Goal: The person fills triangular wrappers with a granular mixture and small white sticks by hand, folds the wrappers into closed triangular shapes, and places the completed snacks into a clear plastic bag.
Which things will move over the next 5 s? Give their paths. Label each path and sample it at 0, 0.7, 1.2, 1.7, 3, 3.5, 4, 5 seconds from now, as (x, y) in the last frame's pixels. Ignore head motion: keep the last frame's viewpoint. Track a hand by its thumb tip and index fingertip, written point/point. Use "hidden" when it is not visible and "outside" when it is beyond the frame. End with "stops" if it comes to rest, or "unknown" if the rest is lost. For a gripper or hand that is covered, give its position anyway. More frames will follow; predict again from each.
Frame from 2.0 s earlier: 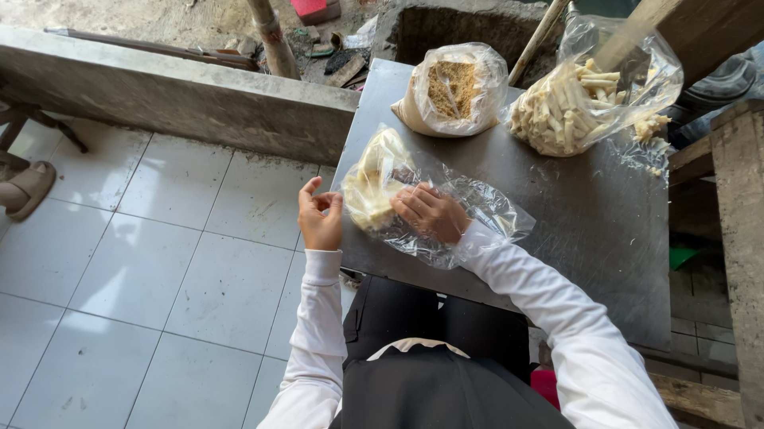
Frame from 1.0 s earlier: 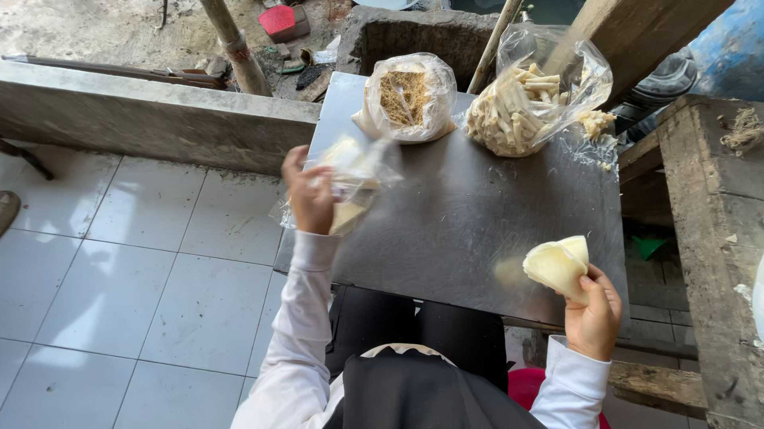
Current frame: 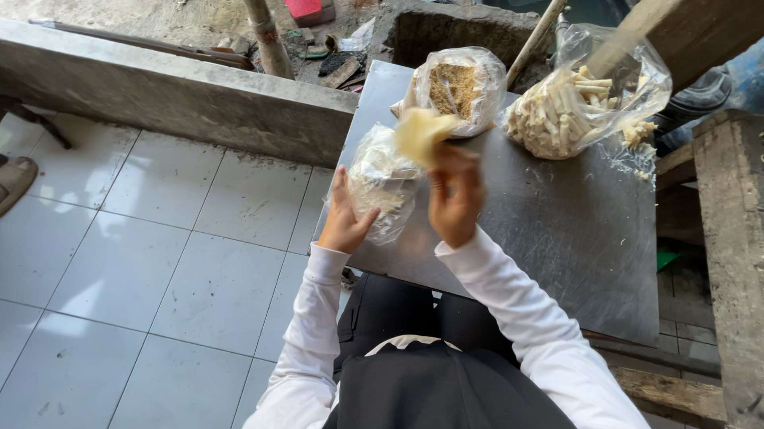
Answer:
stack of triangular wrappers: (423, 135) (359, 193) (363, 191) (397, 172) (603, 240) (530, 245) (469, 211) (494, 187)
single thin triangular wrapper: hidden hidden hidden hidden hidden (580, 231) (538, 176) (537, 179)
left hand: (373, 209)/(337, 169) (358, 226)/(340, 187) (361, 226)/(338, 188) (354, 202)/(392, 205) (603, 239)/(609, 225) (524, 235)/(537, 232) (458, 202)/(473, 193) (458, 172)/(501, 174)
right hand: (429, 170)/(435, 156) (364, 222)/(357, 202) (365, 196)/(362, 191) (414, 174)/(408, 169) (629, 243)/(618, 245) (594, 225)/(586, 224) (540, 190)/(537, 183) (537, 189)/(543, 171)

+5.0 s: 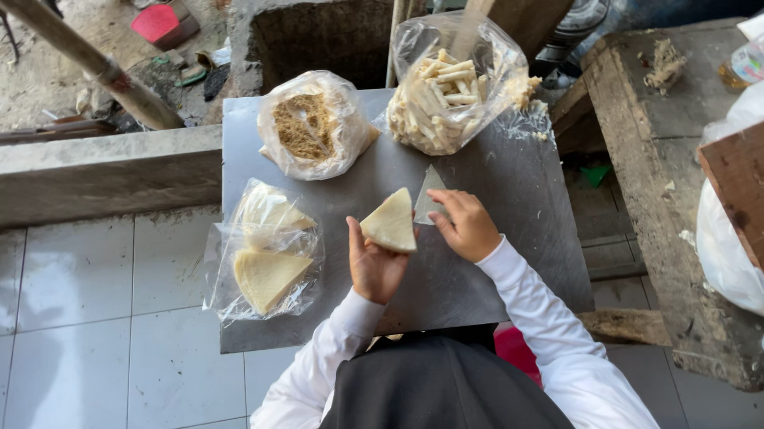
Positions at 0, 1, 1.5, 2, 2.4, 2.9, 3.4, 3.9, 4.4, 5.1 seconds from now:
stack of triangular wrappers: (390, 223) (414, 200) (414, 201) (382, 192) (386, 193) (386, 190) (391, 191) (391, 192) (409, 199) (410, 204)
single thin triangular wrapper: (431, 199) (433, 186) (434, 180) hidden hidden hidden hidden hidden hidden hidden
single thin triangular wrapper: hidden hidden (419, 215) (432, 200) (431, 198) (431, 196) stops
left hand: (348, 221)/(394, 205) (403, 205)/(417, 183) (423, 218)/(420, 183) (379, 193)/(383, 180) (385, 193)/(385, 175) (387, 190)/(385, 171) (377, 188)/(389, 172) (372, 187)/(389, 171) (357, 201)/(410, 182) (416, 212)/(413, 185)
right hand: (431, 214)/(432, 193) (418, 217)/(414, 213) (421, 207)/(417, 206) (443, 195)/(434, 188) (438, 206)/(426, 196) (436, 210)/(424, 200) (418, 217)/(421, 194) (423, 222)/(422, 214) (409, 217)/(409, 209) (421, 208)/(418, 206)

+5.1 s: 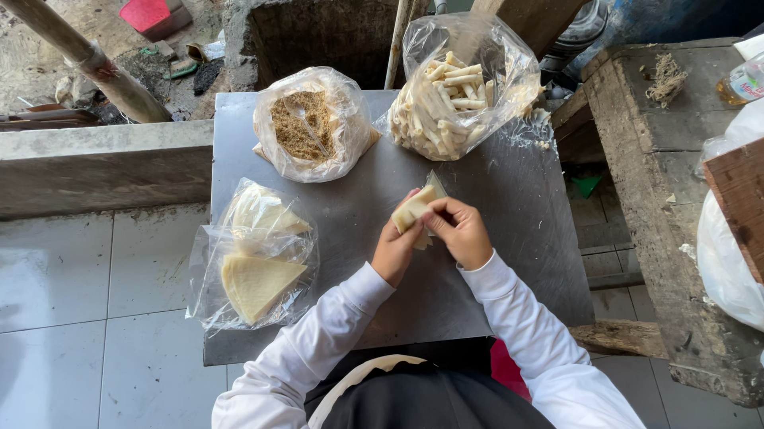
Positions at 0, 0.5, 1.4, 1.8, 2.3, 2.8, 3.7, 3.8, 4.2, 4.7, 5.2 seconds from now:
stack of triangular wrappers: (414, 210) (397, 210) (387, 206) (387, 206) (417, 216) (432, 229) (430, 226) (430, 225) (434, 228) (436, 224) (442, 228)
single thin triangular wrapper: (420, 212) (453, 206) (446, 225) (444, 225) (455, 224) stops
left hand: (420, 218)/(417, 191) (394, 207)/(399, 189) (384, 202)/(387, 185) (385, 202)/(388, 184) (364, 211)/(413, 193) (400, 222)/(436, 207) (390, 228)/(437, 205) (387, 226)/(437, 205) (397, 225)/(436, 207) (395, 227)/(440, 207) (413, 235)/(444, 209)
right hand: (426, 215)/(423, 213) (469, 188)/(465, 183) (443, 243)/(434, 231) (441, 246)/(432, 235) (430, 251)/(442, 227) (436, 241)/(431, 233) (428, 261)/(435, 242) (428, 259)/(433, 245) (438, 247)/(434, 242) (435, 251)/(441, 238) (440, 243)/(437, 239)

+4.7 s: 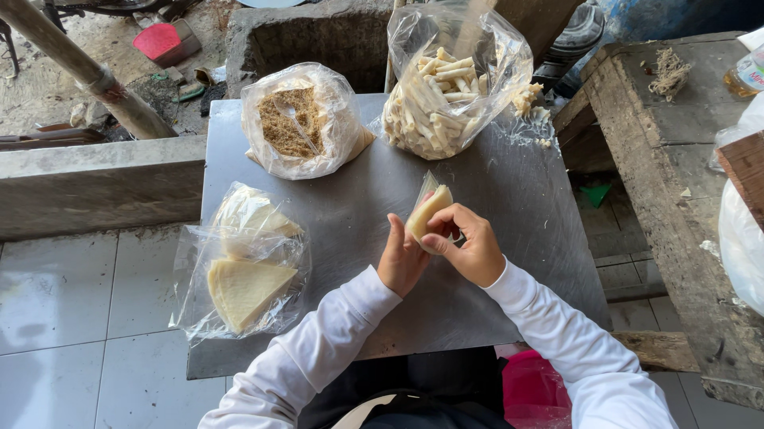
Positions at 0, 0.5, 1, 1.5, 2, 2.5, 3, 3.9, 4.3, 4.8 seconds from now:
stack of triangular wrappers: (429, 213) (435, 218) (431, 218) (429, 213) (370, 193) (377, 199) (378, 201) (391, 202) (424, 214) (421, 214)
single thin triangular wrapper: hidden hidden hidden hidden (491, 174) (438, 215) (444, 211) (441, 194) stops
left hand: (385, 215)/(434, 197) (404, 222)/(438, 200) (433, 226)/(438, 198) (418, 214)/(435, 195) (352, 197)/(355, 174) (359, 197)/(364, 177) (359, 198)/(367, 179) (343, 200)/(383, 177) (373, 210)/(425, 193) (426, 230)/(423, 195)
right hand: (427, 240)/(434, 228) (433, 234)/(431, 230) (435, 231)/(431, 229) (433, 235)/(431, 219) (476, 182)/(478, 177) (446, 231)/(435, 224) (442, 239)/(432, 231) (422, 250)/(427, 226) (428, 242)/(427, 232) (439, 221)/(433, 219)

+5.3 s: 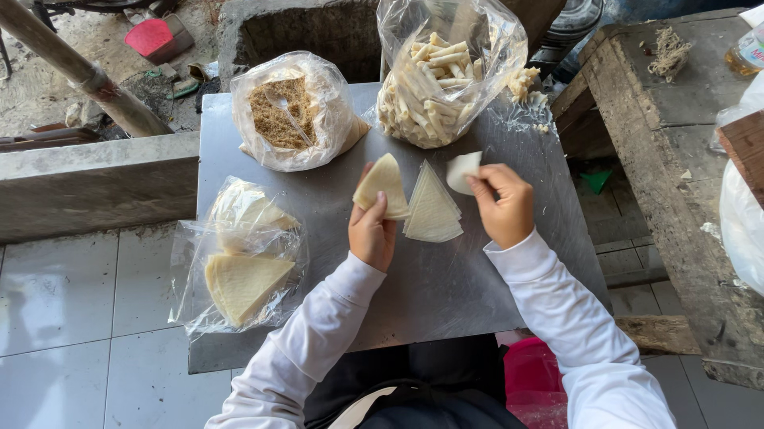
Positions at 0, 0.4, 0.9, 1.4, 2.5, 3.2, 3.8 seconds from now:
stack of triangular wrappers: (382, 188) (382, 190) (384, 190) (385, 190) (427, 208) (374, 191) (381, 194)
single thin triangular wrapper: (463, 172) (426, 208) (429, 203) (429, 203) (418, 191) (418, 191) hidden
left hand: (381, 195)/(372, 167) (380, 195)/(371, 168) (381, 195)/(373, 168) (383, 195)/(375, 169) (426, 220)/(428, 187) (372, 193)/(360, 167) (378, 196)/(368, 171)
right hand: (470, 178)/(473, 176) (443, 227)/(432, 221) (438, 240)/(431, 234) (439, 242)/(432, 235) (438, 215)/(435, 209) (445, 214)/(440, 205) (441, 244)/(430, 232)

